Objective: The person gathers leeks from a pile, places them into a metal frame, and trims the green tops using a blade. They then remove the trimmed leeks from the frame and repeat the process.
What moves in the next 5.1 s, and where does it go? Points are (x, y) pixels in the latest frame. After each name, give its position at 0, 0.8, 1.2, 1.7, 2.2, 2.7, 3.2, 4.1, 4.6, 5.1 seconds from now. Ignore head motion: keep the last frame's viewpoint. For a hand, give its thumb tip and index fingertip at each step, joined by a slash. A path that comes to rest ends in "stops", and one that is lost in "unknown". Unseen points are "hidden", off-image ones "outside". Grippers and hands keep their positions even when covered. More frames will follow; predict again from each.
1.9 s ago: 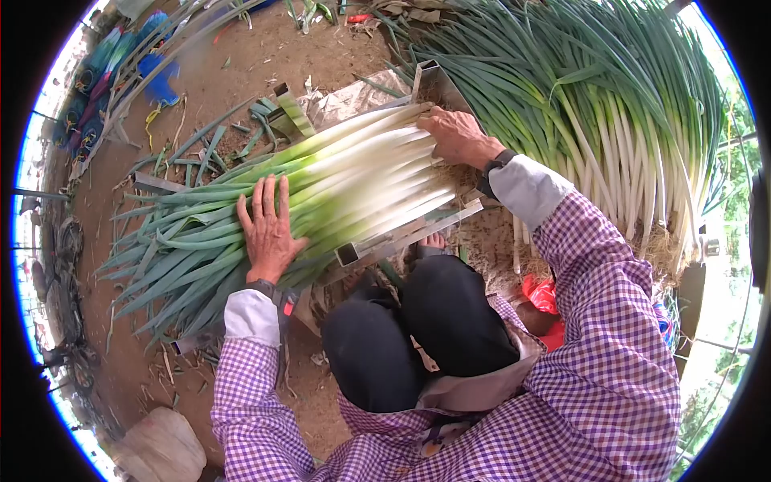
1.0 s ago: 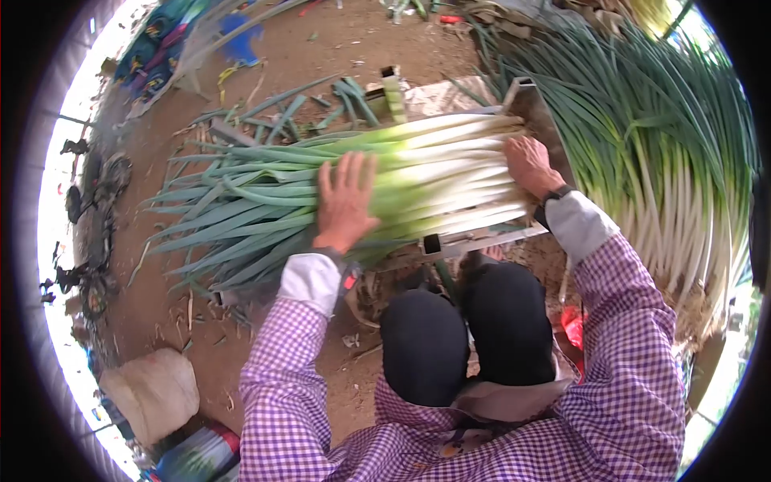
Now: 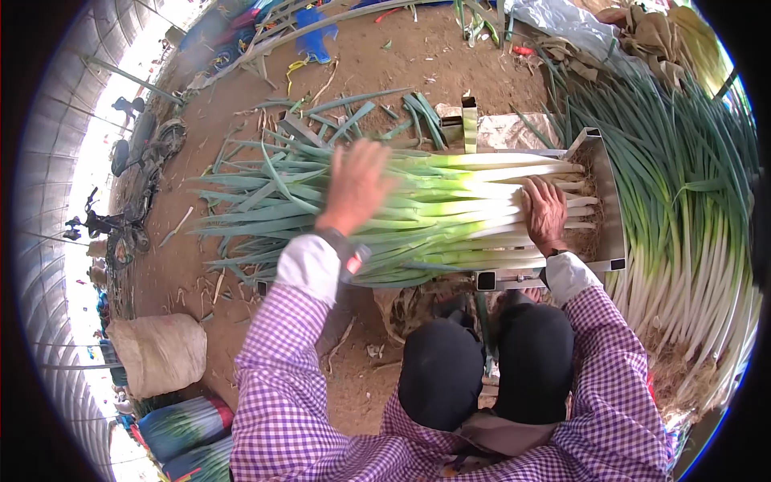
left hand: (401, 180)/(387, 148) (376, 188)/(358, 157) (390, 239)/(387, 179) (393, 249)/(386, 195) (408, 286)/(416, 266) (317, 266)/(319, 261) (248, 254)/(247, 249) (349, 288)/(342, 280) (326, 219)/(327, 224) (289, 227)/(262, 254)

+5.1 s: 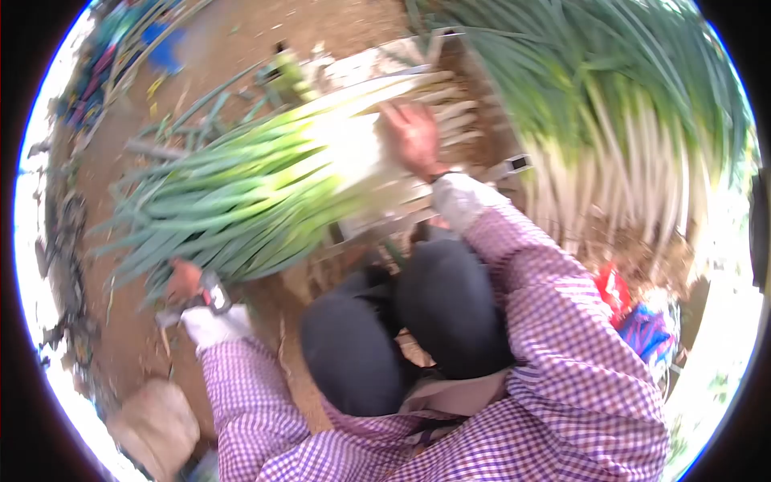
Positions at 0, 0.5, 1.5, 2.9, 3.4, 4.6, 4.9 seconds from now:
single leek: hidden hidden hidden hidden (492, 168) (509, 169) (530, 164)
left hand: (174, 253)/(166, 290) (203, 228)/(161, 227) (276, 191)/(256, 167) (278, 192)/(257, 165) (278, 195)/(255, 167) (272, 195)/(255, 171) (274, 197)/(253, 174)
right hand: (389, 125)/(384, 104) (388, 124)/(391, 104) (518, 221)/(512, 220) (518, 219)/(537, 210) (517, 227)/(533, 215) (518, 224)/(516, 219) (555, 238)/(546, 238)

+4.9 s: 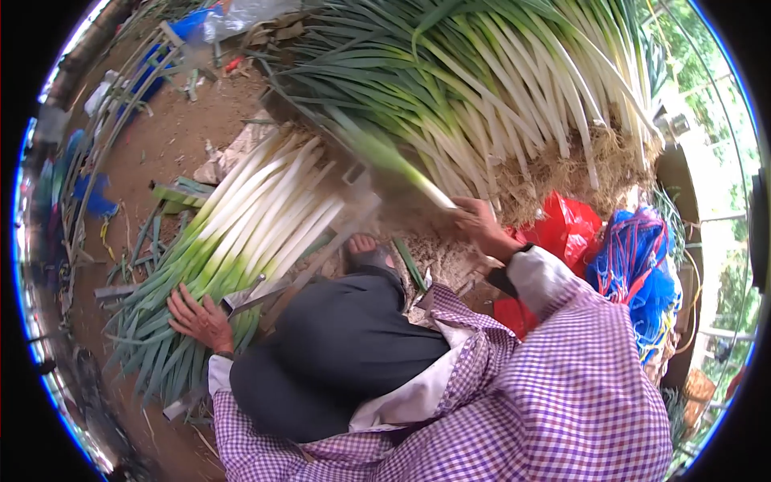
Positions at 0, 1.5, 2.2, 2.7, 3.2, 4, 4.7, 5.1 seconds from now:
single leek: (388, 160) (201, 276) hidden hidden hidden hidden hidden hidden
small bunch of leeks: hidden hidden hidden hidden hidden (587, 33) (567, 36) (540, 22)
left hand: (203, 295)/(180, 284) (210, 302)/(193, 295) (210, 330)/(178, 318) (195, 270)/(168, 256) (195, 269)/(174, 259) (191, 248)/(175, 220) (473, 261)/(475, 216) (459, 265)/(463, 228)
right hand: (449, 213)/(443, 217) (266, 193)/(252, 186) (274, 185)/(261, 179) (250, 200)/(247, 179) (251, 204)/(251, 185) (590, 108)/(596, 95) (621, 107)/(617, 100) (583, 112)/(597, 96)

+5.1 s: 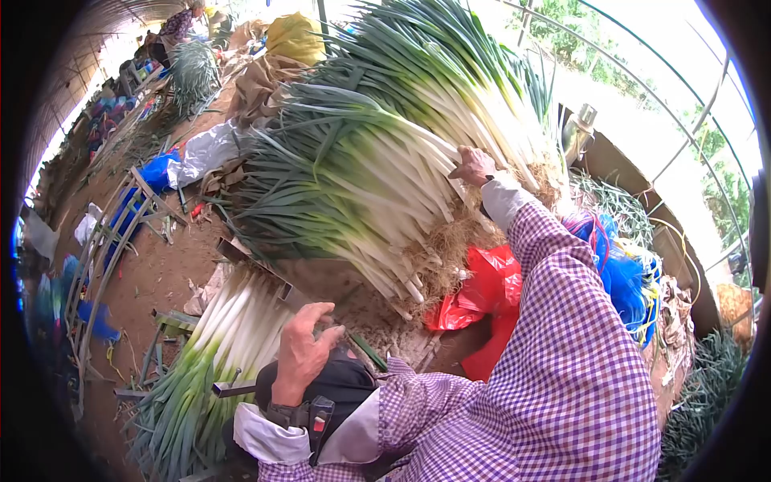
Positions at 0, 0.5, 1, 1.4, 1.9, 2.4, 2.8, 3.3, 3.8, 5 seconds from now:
small bunch of leeks: (388, 122) (382, 165) (374, 286) (350, 290) (357, 294) (358, 291) (359, 294) (355, 288) (353, 287) (376, 305)
left hand: (336, 332)/(331, 308) (352, 279)/(355, 273) (360, 282)/(387, 283) (351, 286)/(369, 282) (348, 284)/(367, 279) (344, 286)/(361, 277) (363, 283)/(368, 287) (366, 281)/(371, 286) (369, 282)/(374, 286) (370, 287)/(380, 282)
right hand: (448, 177)/(461, 154) (430, 243)/(435, 238) (445, 386)/(442, 379) (428, 373)/(420, 370) (422, 364)/(415, 364) (412, 347)/(407, 353) (414, 355)/(407, 356) (456, 197)/(463, 190) (461, 207)/(464, 199) (429, 349)/(425, 343)

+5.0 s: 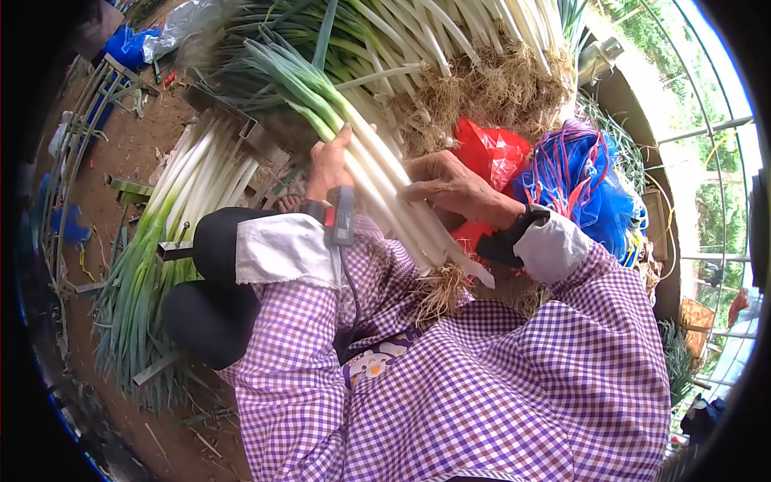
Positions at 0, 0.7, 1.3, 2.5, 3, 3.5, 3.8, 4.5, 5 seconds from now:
small bunch of leeks: (349, 135) (351, 125) (353, 126) (372, 142) (361, 128) (381, 111) (363, 120) (61, 172) (123, 304)
long broken leek leaf: (325, 34) (323, 0) (308, 17) hidden outside outside outside (106, 225) (91, 305)
left hand: (345, 122)/(357, 121) (370, 125)/(363, 122) (371, 126)/(365, 120) (385, 143)/(380, 132) (389, 148)/(386, 132) (378, 111)/(396, 109) (324, 107)/(362, 91) unknown
right hand: (406, 195)/(402, 190) (442, 64)/(441, 50) (432, 86)/(434, 92) (400, 210)/(398, 205) (389, 229)/(384, 209) (457, 281)/(451, 256) (481, 282)/(479, 263) (229, 137)/(231, 79) (164, 207)/(161, 206)

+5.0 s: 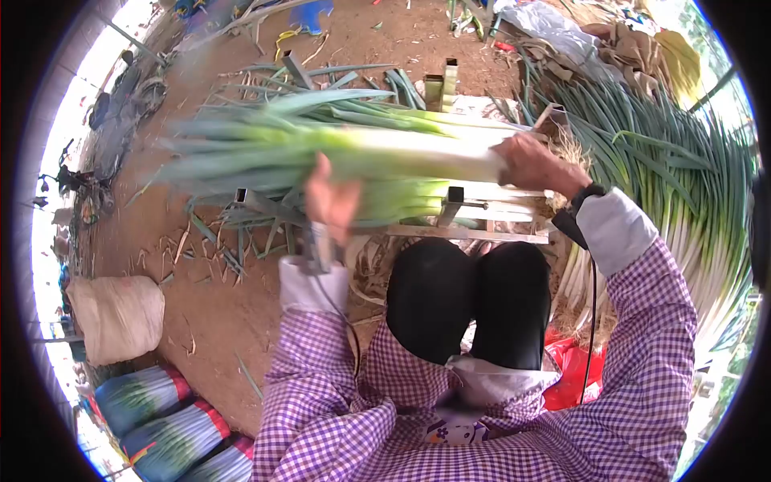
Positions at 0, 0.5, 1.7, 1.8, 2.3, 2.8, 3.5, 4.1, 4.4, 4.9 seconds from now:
small bunch of leeks: (355, 152) (371, 184) (374, 181) (380, 180) (399, 187) (409, 187) (427, 180) (419, 181) stops
long broken leek leaf: (323, 98) (321, 98) (284, 100) (281, 108) (281, 108) (281, 108) hidden hidden hidden hidden
left hand: (317, 154)/(335, 131) (369, 201)/(375, 192) (282, 152)/(255, 136) (291, 147)/(271, 127) (401, 215)/(406, 185) (402, 213)/(405, 189) (413, 210)/(418, 189) stops
right hand: (499, 174)/(495, 167) (510, 201)/(500, 188) (513, 203)/(508, 198) (513, 204)/(509, 200) (511, 202)/(514, 206) (509, 207)/(507, 207) (528, 211)/(528, 201) (525, 216)/(520, 200) (525, 212)/(520, 202) (515, 199)/(517, 190)

